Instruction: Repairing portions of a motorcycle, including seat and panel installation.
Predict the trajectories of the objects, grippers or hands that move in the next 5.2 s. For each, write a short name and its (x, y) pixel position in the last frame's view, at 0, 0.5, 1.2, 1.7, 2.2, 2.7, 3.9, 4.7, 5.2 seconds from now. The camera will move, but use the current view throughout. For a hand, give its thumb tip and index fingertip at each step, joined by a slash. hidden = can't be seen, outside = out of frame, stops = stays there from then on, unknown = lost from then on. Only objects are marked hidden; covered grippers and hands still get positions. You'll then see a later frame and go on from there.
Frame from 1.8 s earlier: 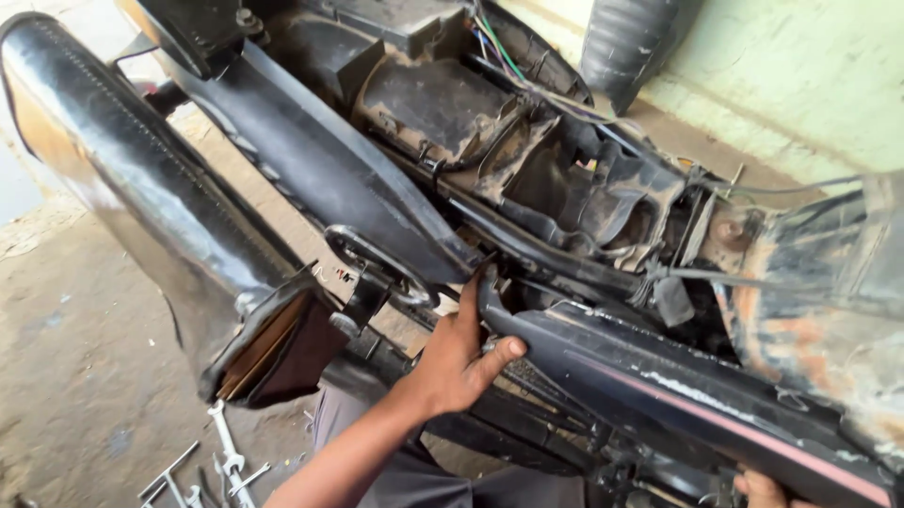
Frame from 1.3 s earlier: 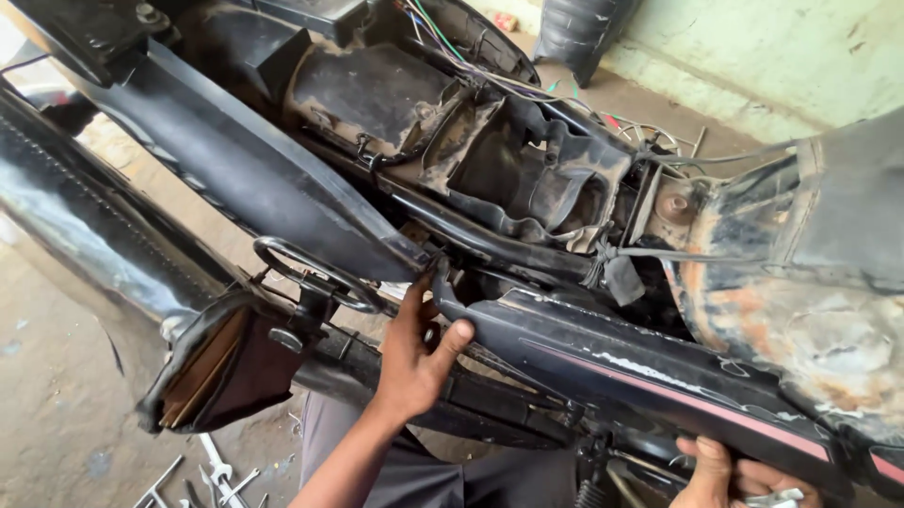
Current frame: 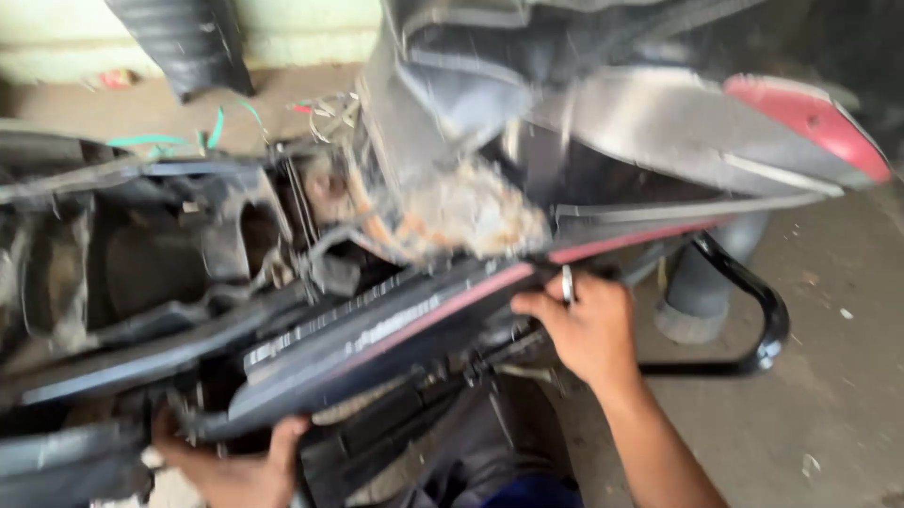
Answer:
black side panel with red stripe: (388, 339) (425, 324) stops
small silver spanner: (568, 286) (505, 447) (509, 456) (505, 437) (482, 385) (478, 374) (464, 361) (438, 338) (442, 343)
green-handled screwdriver: hidden (398, 503) (437, 478) (481, 480) (432, 451) (409, 432) (414, 427) (426, 421) (427, 417)
left hand: (304, 417)/(174, 405) (433, 461)/(416, 460) (500, 464)/(503, 444) (477, 416)/(476, 416) (435, 376)/(430, 388) (417, 357)/(398, 351) (420, 357)/(401, 351) (430, 349)/(415, 363) (429, 350)/(414, 353)
right hand: (521, 299)/(549, 306) (516, 386)/(486, 405) (515, 418)/(483, 412) (483, 434)/(479, 415) (472, 376)/(479, 368) (471, 363)/(475, 358) (463, 354)/(466, 353) (445, 328)/(432, 343) (444, 330)/(432, 348)

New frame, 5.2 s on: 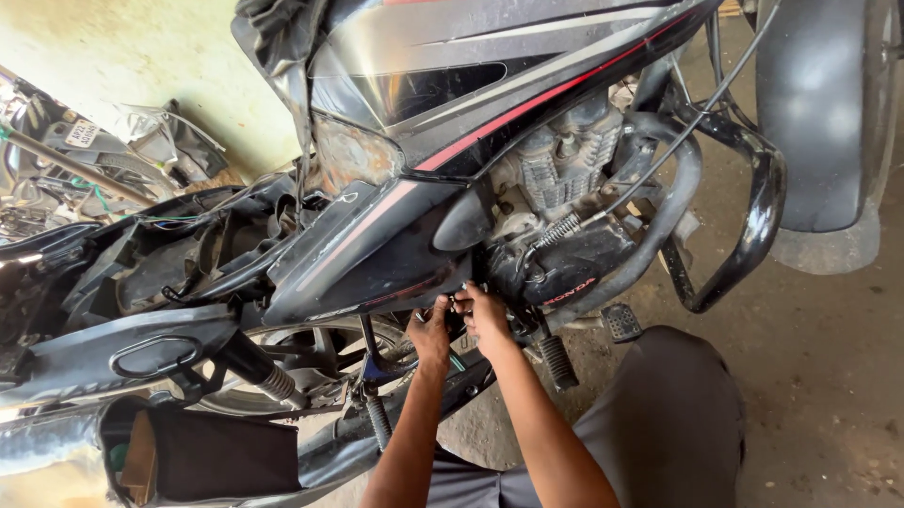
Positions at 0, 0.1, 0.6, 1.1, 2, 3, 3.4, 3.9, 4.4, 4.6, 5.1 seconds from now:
green-handled screwdriver: (452, 356) (451, 358) (456, 352) (457, 357) (466, 373) stops
left hand: (442, 298)/(440, 305) (440, 298)/(439, 306) (447, 294)/(447, 298) (445, 299)/(448, 307) (454, 299)/(457, 314) stops
right hand: (468, 286)/(458, 301) (463, 289)/(459, 303) (469, 308)/(473, 305) (475, 300)/(481, 304) (482, 311)/(484, 306) (483, 310)/(487, 298) (477, 303)/(481, 297) (471, 315)/(471, 312) (477, 305)/(480, 295) stops

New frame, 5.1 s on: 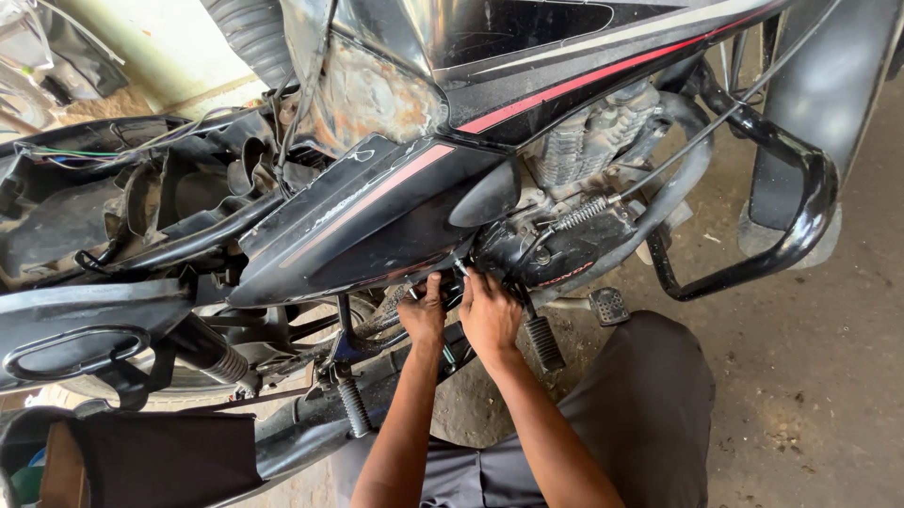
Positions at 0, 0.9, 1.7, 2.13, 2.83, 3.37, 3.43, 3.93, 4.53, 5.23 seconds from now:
small silver spanner: (460, 267) (465, 269) (466, 269) (463, 267) (455, 297) (465, 274) (467, 271) (466, 271) (455, 278) (462, 295)
right hand: (467, 279)/(470, 269) (469, 277)/(473, 270) (470, 279)/(475, 271) (471, 289)/(472, 260) (460, 273)/(451, 275) (472, 280)/(475, 271) (472, 279)/(475, 270) (472, 282)/(477, 267) (456, 275)/(450, 277) (470, 273)/(470, 271)

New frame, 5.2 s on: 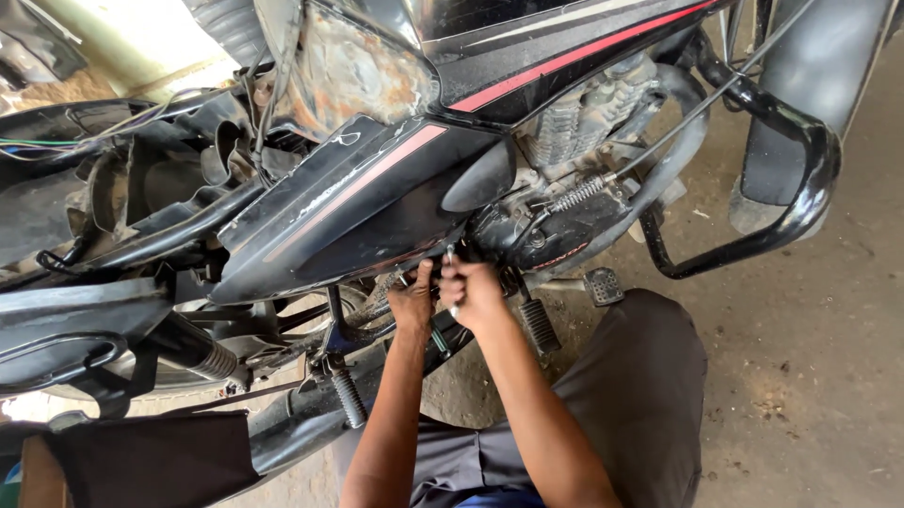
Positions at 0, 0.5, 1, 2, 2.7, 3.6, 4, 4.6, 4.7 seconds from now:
small silver spanner: (452, 279) (458, 251) (446, 292) (462, 256) (461, 278) (460, 250) stops
right hand: (460, 256)/(459, 254) (465, 254)/(468, 249) (452, 267)/(441, 270) (466, 259)/(467, 251) (460, 256)/(453, 265) (462, 254)/(466, 246) stops

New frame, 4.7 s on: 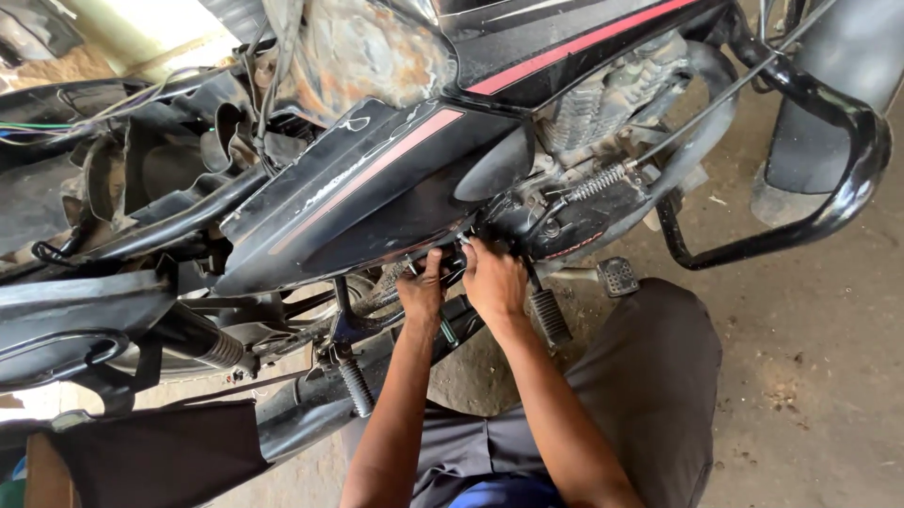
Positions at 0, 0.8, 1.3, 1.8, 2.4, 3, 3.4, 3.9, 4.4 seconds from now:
small silver spanner: (465, 241) (460, 268) (467, 240) (465, 241) (454, 275) (464, 244) (465, 245) (457, 287) (468, 244)
right hand: (466, 246)/(471, 240) (465, 243)/(466, 240) (470, 244)/(475, 241) (470, 244)/(476, 237) (471, 248)/(459, 256) (467, 245)/(473, 239) (468, 247)/(473, 242) (466, 257)/(457, 265) (471, 244)/(473, 239)

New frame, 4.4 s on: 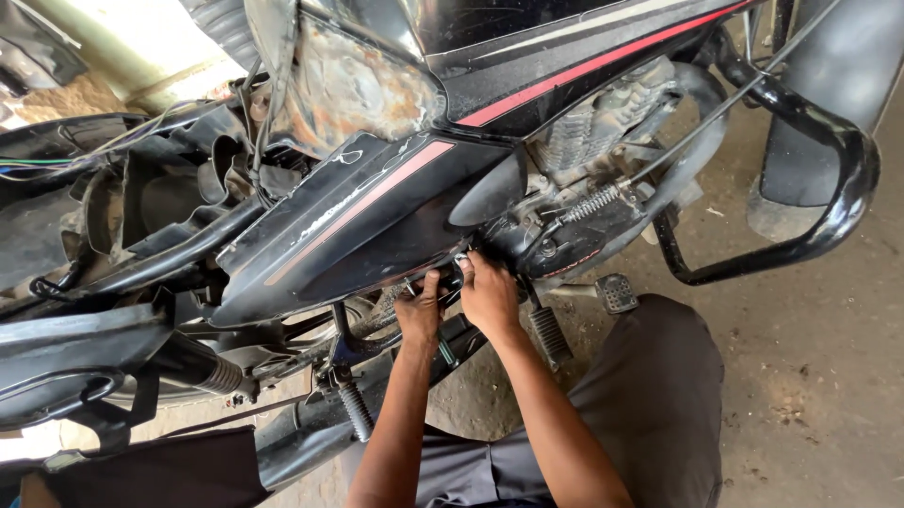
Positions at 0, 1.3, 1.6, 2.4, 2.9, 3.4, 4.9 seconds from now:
small silver spanner: (462, 260) (466, 263) (465, 261) (461, 271) (473, 374) (428, 480) outside
green-handled screwdriver: (444, 349) (447, 353) (447, 353) (448, 356) (439, 355) outside hidden
left hand: (433, 270)/(438, 282) (437, 275)/(440, 285) (438, 275)/(441, 285) (437, 277)/(439, 285) (427, 279)/(415, 273) outside unknown
right hand: (464, 259)/(466, 254) (469, 265)/(471, 262) (468, 263)/(472, 259) (465, 264)/(457, 279) (475, 357)/(481, 386) outside outside

